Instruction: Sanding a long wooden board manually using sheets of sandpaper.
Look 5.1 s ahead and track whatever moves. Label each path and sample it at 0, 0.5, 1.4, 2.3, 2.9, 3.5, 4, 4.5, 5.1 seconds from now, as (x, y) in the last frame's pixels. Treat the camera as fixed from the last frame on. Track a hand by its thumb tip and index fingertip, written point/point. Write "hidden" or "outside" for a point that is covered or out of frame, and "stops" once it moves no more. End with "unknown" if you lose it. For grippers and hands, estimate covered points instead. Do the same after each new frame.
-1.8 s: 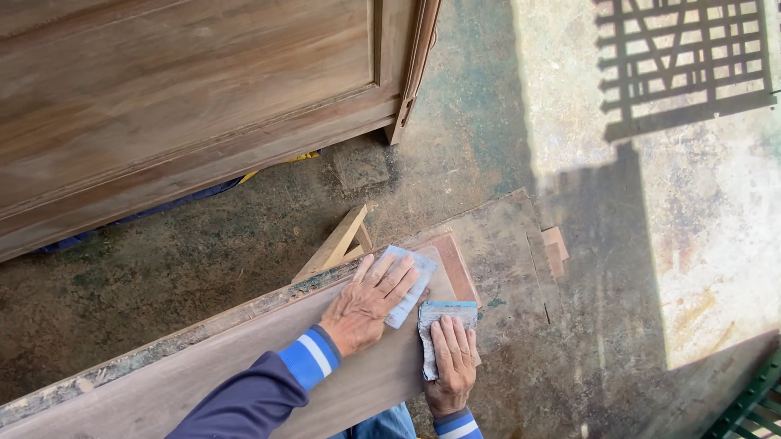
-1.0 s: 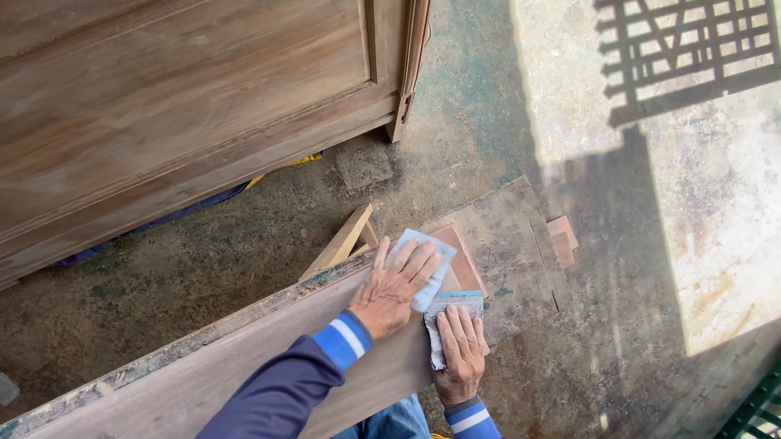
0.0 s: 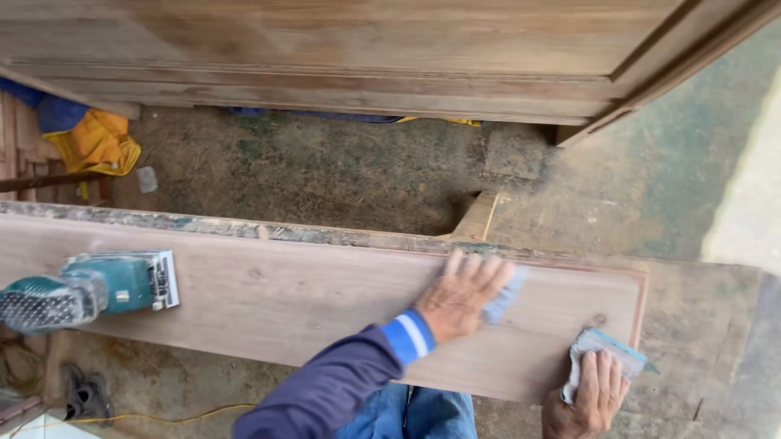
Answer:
pale blue-gray sandpaper sheet: (498, 287) (485, 285) (506, 288) (555, 295) (406, 292) (249, 282) (237, 289) (229, 296) (227, 293)
folded gray sandpaper with bright blue edge: (603, 365) (593, 363) (583, 367) (603, 367) (599, 376) (342, 279) (322, 279) (323, 283) (343, 336)
left hand: (490, 311)/(508, 264) (482, 312)/(492, 264) (496, 299)/(526, 271) (529, 321)/(588, 301) (401, 318)/(421, 290) (262, 306)/(262, 276) (243, 314)/(248, 283) (240, 319)/(238, 290) (245, 316)/(240, 289)
right hand: (577, 376)/(587, 352) (565, 385)/(578, 356) (557, 371)/(573, 352) (576, 374)/(593, 352) (573, 388)/(588, 361) (347, 301)/(329, 265) (338, 294)/(332, 259) (321, 305)/(310, 269) (336, 343)/(334, 322)

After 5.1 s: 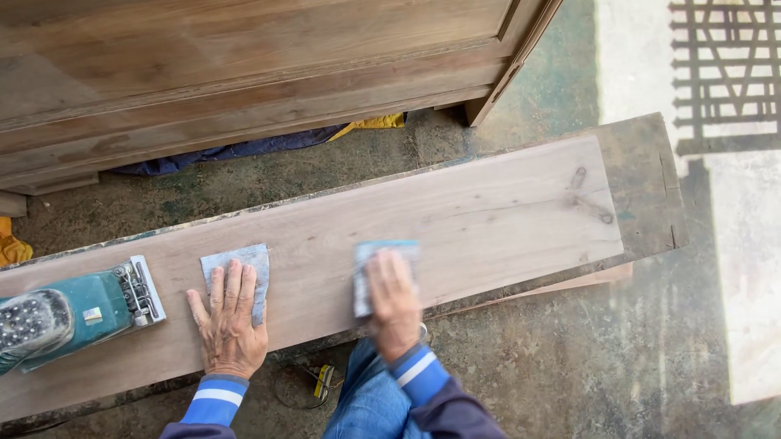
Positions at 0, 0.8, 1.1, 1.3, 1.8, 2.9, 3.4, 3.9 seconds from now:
pale blue-gray sandpaper sheet: (237, 280) (225, 273) (228, 275) (226, 273) (226, 271) (402, 247) (447, 232) (363, 249)
folded gray sandpaper with bright blue edge: (384, 274) (552, 237) (422, 291) (533, 265) (495, 252) (601, 212) (605, 206) (589, 210)
left hand: (265, 303)/(252, 270) (254, 304)/(241, 268) (256, 303)/(244, 268) (257, 302)/(243, 267) (256, 298)/(243, 262) (396, 276)/(416, 239) (423, 259)/(461, 226) (375, 274)/(374, 236)
right hand: (377, 291)/(372, 258) (534, 248)/(543, 229) (413, 298)/(419, 271) (517, 270)/(528, 255) (478, 259)/(489, 241) (582, 229)/(594, 202) (585, 223)/(595, 200) (561, 225)/(570, 203)

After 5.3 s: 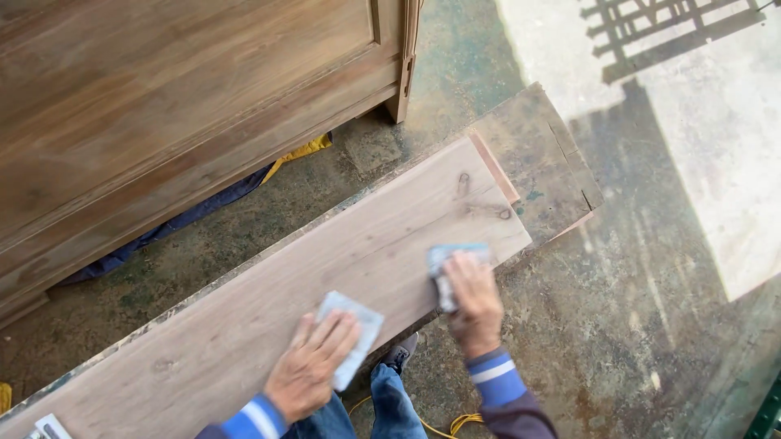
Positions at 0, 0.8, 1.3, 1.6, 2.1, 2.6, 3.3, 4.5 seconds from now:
pale blue-gray sandpaper sheet: (345, 337) (514, 235) (280, 370) (295, 367) (291, 368) (292, 369) (280, 412) outside
folded gray sandpaper with bright blue edge: (458, 272) (538, 214) (372, 313) (418, 251) (342, 256) (312, 231) (210, 328) (283, 291)
left hand: (336, 363)/(356, 325) (502, 258)/(531, 222) (284, 388)/(287, 364) (289, 393)/(299, 363) (288, 400)/(297, 364) (287, 396)/(296, 365) (271, 430)/(284, 386) outside/(150, 436)
right hand: (446, 282)/(450, 260) (538, 221)/(539, 203) (377, 326)/(365, 303) (407, 264)/(407, 238) (337, 275)/(325, 245) (318, 254)/(293, 222) (240, 353)/(182, 341) (282, 303)/(271, 303)

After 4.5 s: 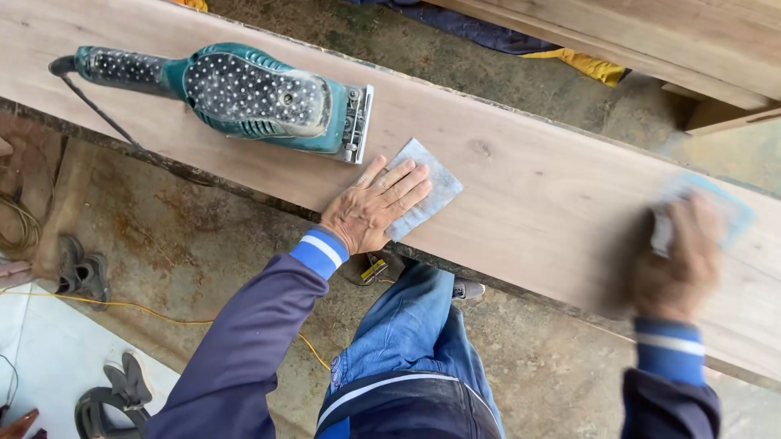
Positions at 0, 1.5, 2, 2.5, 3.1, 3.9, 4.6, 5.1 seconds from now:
pale blue-gray sandpaper sheet: (417, 187) (427, 219) (422, 217) (727, 231) (774, 237) (470, 166) (448, 169) (448, 170)
folded gray sandpaper with bright blue edge: (699, 216) (515, 183) (516, 172) outside outside (543, 208) (712, 236) (616, 250)
left hand: (394, 214)/(429, 183) (394, 233)/(440, 210) (390, 227)/(434, 209) (657, 243)/(740, 228) (720, 261)/outside (456, 192)/(482, 153) (435, 202)/(458, 163) (434, 200)/(457, 162)
right hand: (661, 217)/(666, 210) (491, 213)/(496, 163) (492, 204)/(507, 150) (778, 311)/outside (748, 312)/(777, 294) (526, 229)/(532, 185) (674, 225)/(706, 208) (583, 240)/(596, 222)

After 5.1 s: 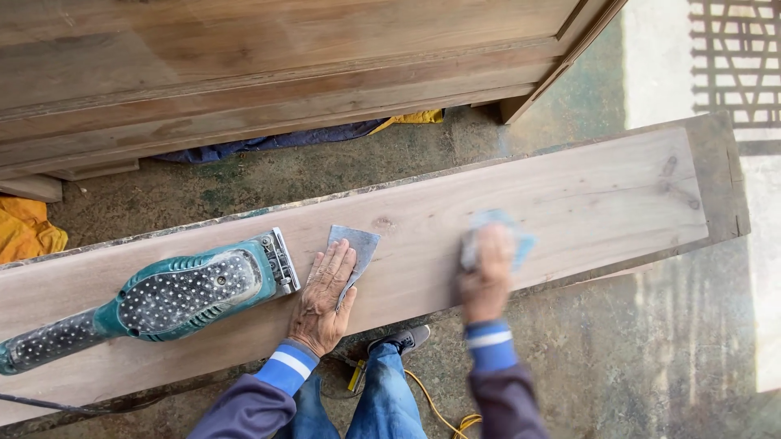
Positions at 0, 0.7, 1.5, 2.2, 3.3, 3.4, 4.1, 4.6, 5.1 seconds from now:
pale blue-gray sandpaper sheet: (350, 259) (347, 257) (350, 256) (367, 260) (404, 266) stops
folded gray sandpaper with bright blue edge: (495, 243) (408, 299) (483, 286) (516, 256) (610, 244) (546, 269) (653, 238) (547, 269) (563, 261)
left hand: (353, 287)/(353, 249) (352, 285)/(351, 248) (354, 283)/(353, 246) (369, 290)/(385, 245) (396, 289)/(417, 256) (395, 290)/(417, 257) (400, 289)/(422, 256) stops
right hand: (473, 249)/(471, 232) (405, 311)/(387, 294) (457, 288)/(466, 270) (510, 266)/(506, 243) (581, 244)/(600, 226) (535, 272)/(547, 251) (626, 232)/(633, 223) (523, 277)/(529, 258) (553, 264)/(558, 245)

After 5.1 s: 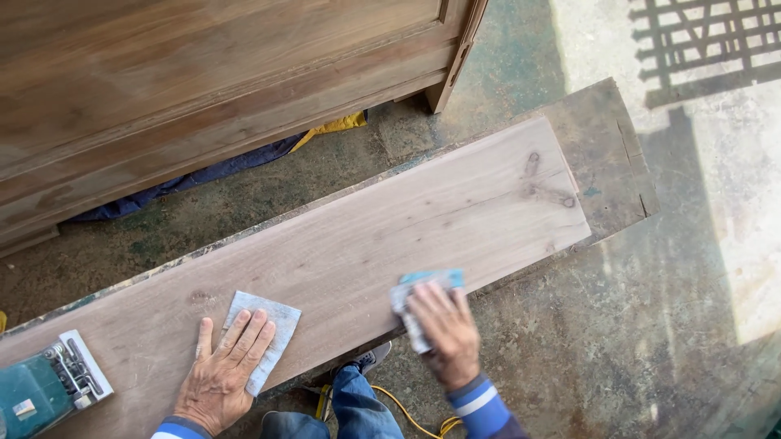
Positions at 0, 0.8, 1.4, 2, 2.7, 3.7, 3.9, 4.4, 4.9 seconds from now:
pale blue-gray sandpaper sheet: (260, 338) (263, 328) (509, 242) (304, 339) (306, 332) (238, 297) (240, 298) (239, 303) (260, 314)
folded gray sandpaper with bright blue edge: (426, 305) (405, 311) (578, 211) (491, 270) (489, 280) (336, 364) outside outside (398, 336)
left hand: (260, 362)/(271, 324) (261, 358)/(274, 320) (485, 268)/(520, 236) (296, 368)/(318, 331) (292, 364)/(317, 326) (235, 327)/(242, 295) (234, 327)/(244, 295) (233, 334)/(242, 303) (250, 342)/(265, 309)
right hand: (418, 308)/(418, 288) (402, 305)/(411, 287) (562, 221)/(562, 202) (475, 274)/(479, 260) (468, 286)/(475, 272) (317, 372)/(323, 352) outside outside (381, 340)/(390, 324)

